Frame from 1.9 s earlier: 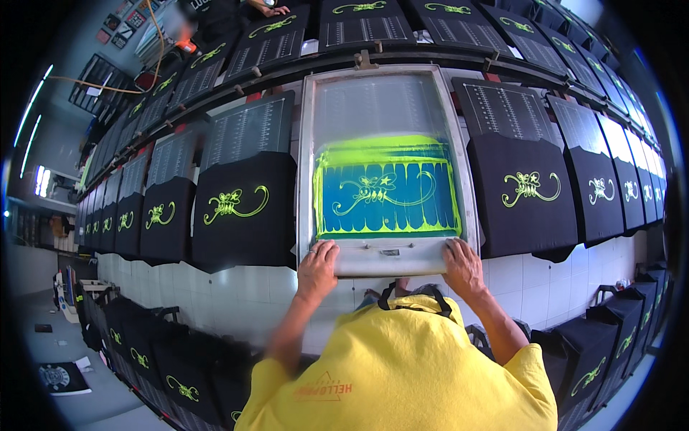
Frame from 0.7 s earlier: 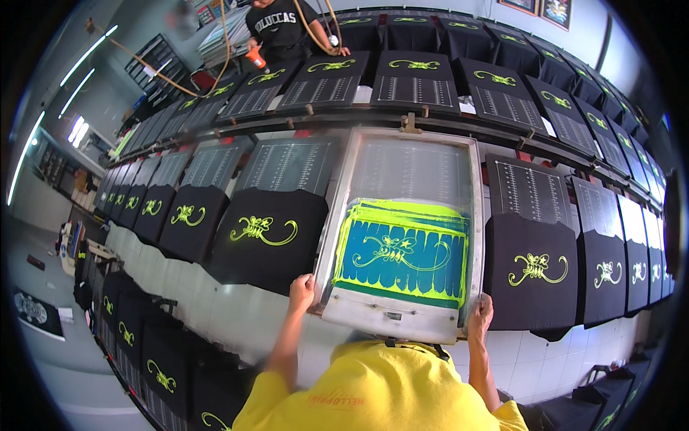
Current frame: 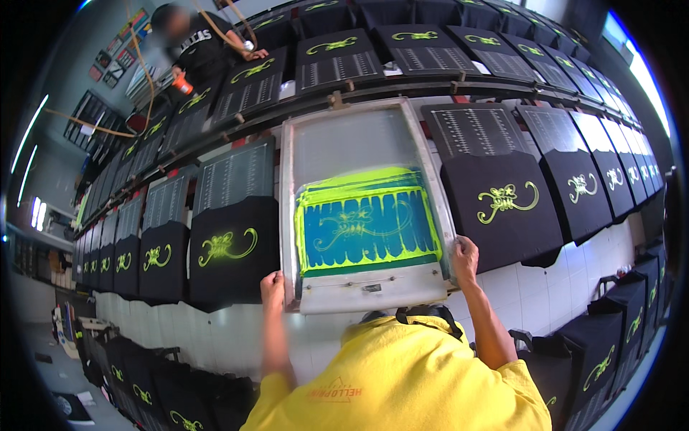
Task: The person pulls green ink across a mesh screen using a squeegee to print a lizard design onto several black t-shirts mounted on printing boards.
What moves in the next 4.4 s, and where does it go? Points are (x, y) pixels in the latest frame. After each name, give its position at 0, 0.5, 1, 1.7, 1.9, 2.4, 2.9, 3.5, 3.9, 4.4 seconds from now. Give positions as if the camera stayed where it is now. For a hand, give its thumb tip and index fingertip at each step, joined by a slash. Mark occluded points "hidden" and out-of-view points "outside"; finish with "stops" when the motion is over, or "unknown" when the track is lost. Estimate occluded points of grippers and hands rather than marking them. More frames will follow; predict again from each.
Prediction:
metal-framed mesh printing screen: (358, 197) (419, 184) (490, 179) (485, 177) (482, 176) (480, 179) (486, 179) stops
wide metal-handled squeegee: (371, 291) (439, 282) (511, 265) (508, 260) (506, 260) (504, 262) (517, 256) (515, 244) (515, 226) (492, 178)
left hand: (280, 272)/(283, 275) (334, 271)/(335, 274) (427, 256)/(427, 265) (427, 249)/(427, 261) (425, 250)/(425, 261) (428, 250)/(423, 258) (447, 248)/(441, 249) (513, 273)/(515, 275) (508, 269)/(515, 276) (506, 274)/(511, 283)
right hand: (457, 243)/(455, 238) (512, 232)/(509, 226) (561, 221)/(557, 216) (555, 218)/(552, 213) (554, 218)/(551, 214) (550, 220)/(547, 215) (555, 219)/(555, 207) (537, 251)/(531, 235) (530, 233)/(531, 221) (504, 185)/(503, 175)

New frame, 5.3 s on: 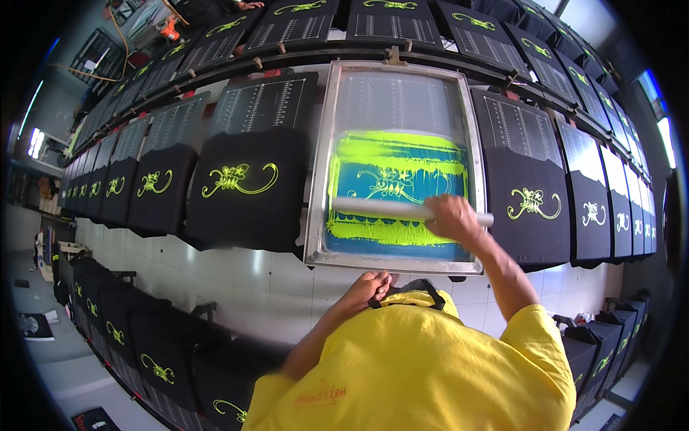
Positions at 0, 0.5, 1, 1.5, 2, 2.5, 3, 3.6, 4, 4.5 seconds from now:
wide metal-handled squeegee: (409, 212) (404, 244) (403, 235) (395, 231) (404, 237) (403, 234) (397, 252) stops
left hand: (387, 272)/(388, 284) (387, 272)/(387, 283) (386, 271)/(389, 283) (340, 242)/(347, 221) (338, 241)/(347, 224) (336, 232)/(347, 219) (328, 254)/(340, 236) (311, 232)/(302, 216) (304, 224)/(300, 231) (305, 225)/(301, 223)
right hand: (431, 220)/(429, 210) (426, 257)/(425, 245) (427, 245)/(423, 236) (442, 242)/(436, 219) (464, 250)/(462, 238) (464, 246)/(461, 234) (449, 270)/(453, 250) (483, 243)/(488, 230) stops

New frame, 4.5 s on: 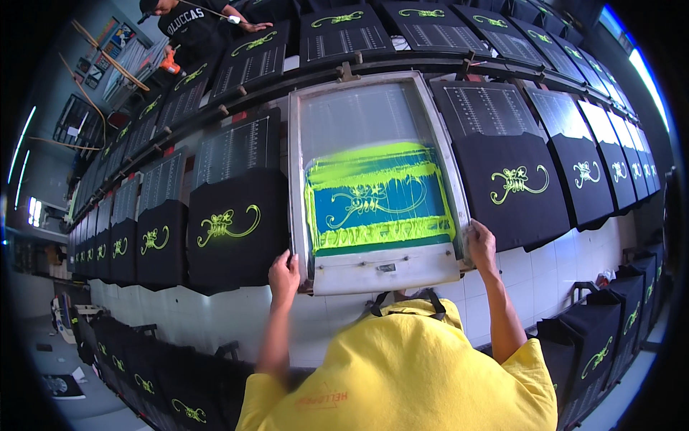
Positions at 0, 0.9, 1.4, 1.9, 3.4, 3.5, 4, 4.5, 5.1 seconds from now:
wide metal-handled squeegee: (385, 269) (384, 250) (384, 240) (377, 183) (378, 199) (383, 226) (384, 269) stops
left hand: (295, 258)/(292, 256) (321, 268)/(327, 249) (323, 251)/(328, 237) (313, 196)/(318, 191) (309, 211)/(316, 202) (314, 237)/(321, 226) (328, 288)/(331, 265) (299, 260)/(290, 249) (293, 253)/(292, 261)
right hand: (469, 233)/(472, 222) (445, 255)/(445, 242) (446, 238)/(440, 227) (435, 180)/(432, 174) (445, 194)/(440, 185) (448, 220)/(443, 211) (433, 283)/(437, 255) (468, 238)/(470, 221) (468, 228)/(466, 221)

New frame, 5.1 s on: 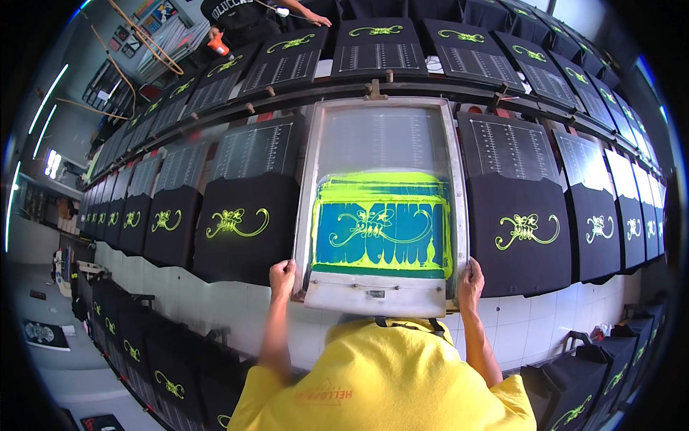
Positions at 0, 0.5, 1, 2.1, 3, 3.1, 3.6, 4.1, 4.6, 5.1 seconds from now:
metal-framed mesh printing screen: (381, 197) (382, 198) (446, 192) (518, 200) (512, 199) (511, 200) (511, 205) (516, 205) stops
wide metal-handled squeegee: (375, 295) (376, 295) (442, 300) (514, 292) (508, 291) (507, 291) (508, 291) (523, 289) (526, 278) (523, 212)
left hand: (293, 259)/(292, 267) (289, 258)/(292, 259) (340, 265)/(341, 267) (442, 266)/(436, 271) (438, 265)/(432, 267) (438, 264)/(432, 266) (443, 264)/(437, 271) (498, 297)/(494, 301) (515, 298)/(517, 307) (512, 300)/(513, 313)
right hand: (468, 267)/(468, 259) (472, 266)/(472, 257) (528, 264)/(528, 254) (571, 260)/(569, 254) (568, 259)/(567, 252) (567, 259)/(566, 252) (567, 260)/(567, 251) (542, 306)/(543, 284) (541, 287)/(544, 272) (537, 221)/(538, 210)

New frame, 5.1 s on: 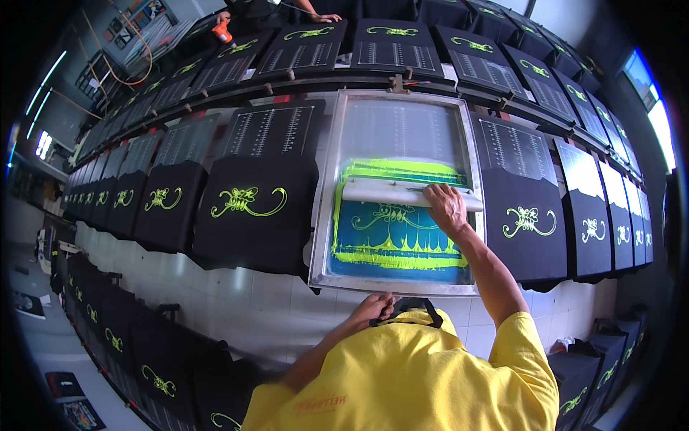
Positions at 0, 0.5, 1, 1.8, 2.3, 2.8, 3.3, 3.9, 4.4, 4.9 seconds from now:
wide metal-handled squeegee: (409, 195) (410, 177) (407, 259) (408, 256) (403, 268) (405, 196) (401, 267) (404, 208) (406, 193) (397, 275)
left hand: (391, 290)/(393, 304) (389, 289)/(390, 304) (390, 291)/(391, 305) (348, 258)/(353, 249) (340, 263)/(350, 251) (345, 191)/(352, 187) (337, 263)/(345, 253) (345, 202)/(352, 198) (340, 191)/(347, 186) (333, 274)/(343, 260)
right hand: (429, 206)/(427, 193) (432, 188)/(429, 177) (429, 266)/(428, 251) (465, 267)/(461, 253) (461, 279)/(459, 267) (458, 208)/(458, 199) (458, 280)/(458, 265) (458, 224)/(457, 211) (468, 203)/(466, 197) (450, 292)/(453, 274)

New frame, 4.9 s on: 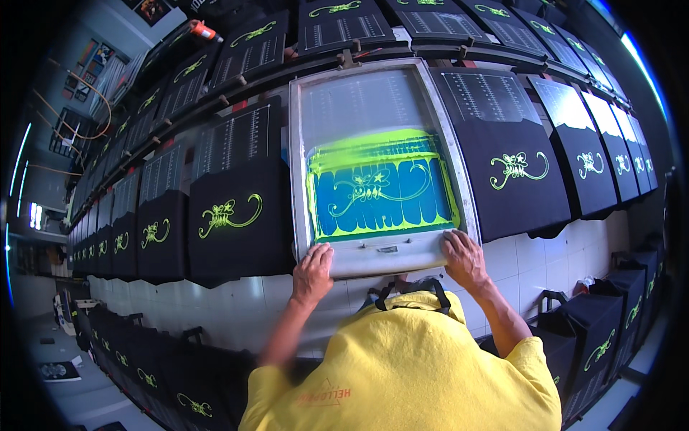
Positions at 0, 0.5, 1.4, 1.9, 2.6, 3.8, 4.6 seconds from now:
metal-framed mesh printing screen: (377, 164) (377, 164) (372, 158) (373, 160) (410, 157) (502, 145) (502, 143)
wide metal-handled squeegee: (386, 253) (387, 262) (382, 264) (385, 261) (424, 263) (514, 229) (514, 230)
left hand: (323, 267)/(329, 250) (334, 280)/(332, 256) (292, 245)/(291, 249) (293, 242)/(293, 252) (317, 245)/(321, 248) (444, 214)/(438, 225) (442, 214)/(435, 226)
right hand: (447, 259)/(445, 240) (446, 263)/(449, 240) (472, 214)/(469, 209) (473, 213)/(472, 208) (509, 210)/(506, 203) (565, 192)/(561, 188) (565, 194)/(561, 188)

